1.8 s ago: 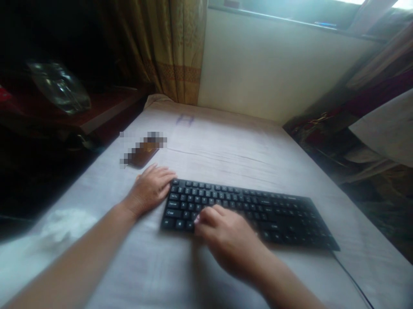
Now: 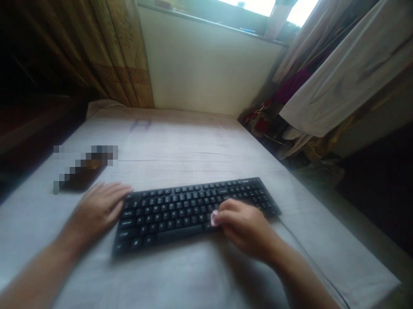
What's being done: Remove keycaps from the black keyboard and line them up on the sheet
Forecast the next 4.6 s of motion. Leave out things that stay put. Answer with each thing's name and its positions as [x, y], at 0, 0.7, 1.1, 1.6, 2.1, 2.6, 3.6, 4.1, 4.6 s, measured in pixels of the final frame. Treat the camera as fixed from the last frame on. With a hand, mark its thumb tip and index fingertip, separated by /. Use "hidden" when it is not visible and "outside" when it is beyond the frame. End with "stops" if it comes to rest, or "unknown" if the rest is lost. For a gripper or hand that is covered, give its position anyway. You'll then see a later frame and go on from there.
small pink cloth: [214, 218] [232, 222] [238, 220] [249, 215] [252, 193] [207, 218] [47, 212] [40, 213] [40, 213]
left hand: [123, 200]/[133, 192] [123, 201]/[130, 193] [122, 201]/[129, 193] [120, 201]/[128, 192] [112, 193]/[123, 182] [193, 227]/[200, 209] [43, 212]/[42, 223] [72, 221]/[72, 218] [81, 221]/[85, 218]
right hand: [223, 222]/[214, 227] [241, 227]/[231, 231] [247, 226]/[235, 230] [256, 220]/[245, 223] [250, 198]/[248, 193] [214, 221]/[211, 221] [213, 220]/[205, 223] [215, 221]/[207, 222] [212, 225]/[204, 224]

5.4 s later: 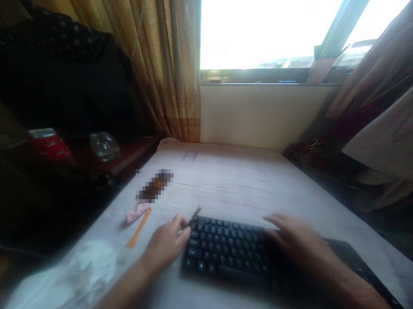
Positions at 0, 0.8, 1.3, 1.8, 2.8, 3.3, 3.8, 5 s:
wire keycap puller with black grip: [191, 221] [223, 197] [210, 196] [205, 205] [203, 214] [205, 210] [206, 207] [205, 202]
black keycap: [180, 215] [180, 215] [180, 215] hidden hidden hidden hidden [196, 214]
left hand: [186, 227]/[187, 229] [193, 222]/[192, 207] [188, 231]/[200, 215] [191, 231]/[200, 216] [190, 232]/[201, 217] [189, 233]/[200, 214] [189, 232]/[201, 215] [196, 216]/[196, 216]
right hand: [266, 228]/[261, 222] [215, 201]/[216, 208] [201, 203]/[204, 205] [198, 211]/[196, 214] [197, 217]/[198, 220] [199, 213]/[198, 218] [199, 211]/[199, 215] [197, 206]/[194, 210]

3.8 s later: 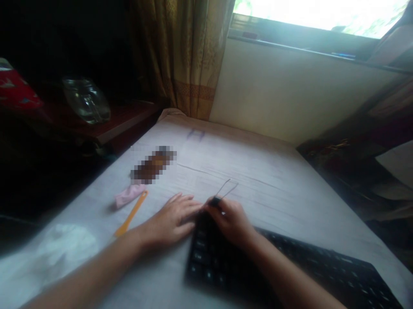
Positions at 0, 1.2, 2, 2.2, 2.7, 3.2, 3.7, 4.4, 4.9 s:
wire keycap puller with black grip: [216, 202] [217, 197] [269, 184] [273, 182] [258, 184] [254, 185] [252, 188] [250, 188] [248, 189]
black keycap: hidden [202, 206] [200, 210] [198, 194] [194, 166] [194, 166] [193, 166] [193, 163] [190, 159]
left hand: [190, 225]/[207, 208] [202, 210]/[201, 208] [201, 215]/[203, 212] [203, 203]/[200, 204] [196, 167]/[194, 162] [195, 167]/[193, 162] [193, 165]/[191, 160] [194, 164]/[193, 159] [191, 161]/[190, 156]
right hand: [208, 206]/[206, 209] [206, 200]/[202, 204] [262, 189]/[257, 188] [266, 186]/[259, 185] [256, 191]/[247, 190] [253, 193]/[245, 192] [253, 196]/[242, 193] [251, 197]/[240, 194] [249, 197]/[239, 195]

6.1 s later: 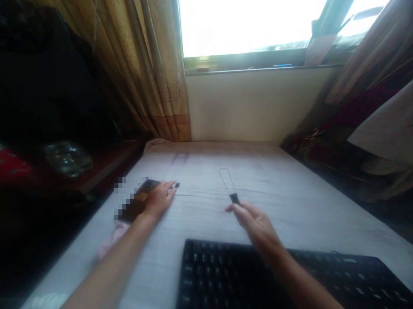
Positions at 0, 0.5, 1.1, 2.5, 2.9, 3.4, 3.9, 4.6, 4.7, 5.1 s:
wire keycap puller with black grip: [234, 198] [230, 214] [222, 227] [221, 237] [221, 236] [221, 240] [223, 237] [215, 244] [217, 234] [217, 236]
left hand: [175, 191]/[177, 185] [190, 225]/[196, 221] [186, 234]/[193, 231] [187, 235]/[195, 232] stops
right hand: [233, 205]/[226, 215] [217, 223]/[218, 224] [213, 235]/[212, 234] [209, 245]/[210, 241] [211, 243]/[211, 241] [210, 243]/[210, 244] [212, 239]/[213, 239] [206, 245]/[206, 245] stops

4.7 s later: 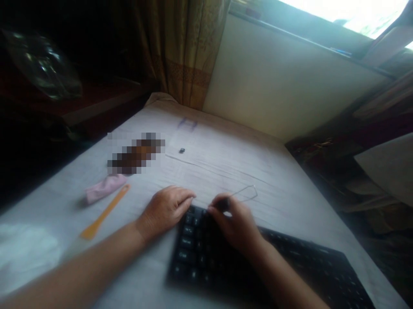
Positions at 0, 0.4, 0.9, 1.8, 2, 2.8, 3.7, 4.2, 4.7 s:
wire keycap puller with black grip: [223, 204] [224, 206] [226, 205] [236, 201] [235, 202] [212, 199] [196, 150] stops
black keycap: hidden hidden hidden [212, 208] [211, 210] [201, 199] [189, 153] stops
left hand: [191, 199]/[196, 198] [191, 199]/[196, 198] [191, 199]/[196, 198] [203, 212]/[206, 204] [204, 211]/[208, 207] [195, 201]/[200, 200] [189, 184]/[190, 186] stops
right hand: [211, 208]/[213, 209] [212, 210]/[212, 210] [212, 208]/[214, 208] [221, 203]/[223, 202] [219, 205]/[221, 203] [206, 203]/[202, 203] [191, 154]/[190, 154] stops

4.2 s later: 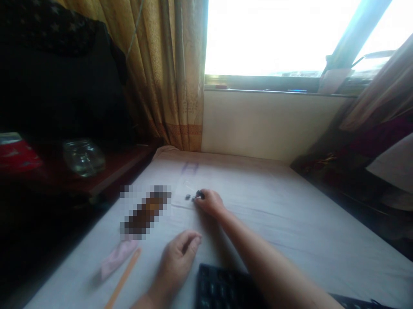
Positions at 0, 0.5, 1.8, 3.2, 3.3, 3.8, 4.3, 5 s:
wire keycap puller with black grip: [200, 194] [200, 194] [256, 247] [237, 268] [240, 262] [255, 244] [255, 241] [244, 259]
left hand: [198, 239]/[201, 241] [198, 240]/[201, 242] [205, 252]/[208, 251] [206, 253]/[210, 255] stops
right hand: [197, 200]/[196, 198] [197, 199]/[196, 198] [244, 254]/[244, 261] [228, 272]/[229, 280] [229, 270]/[231, 278] [241, 250]/[240, 262] [247, 248]/[239, 250] [238, 272]/[232, 271]

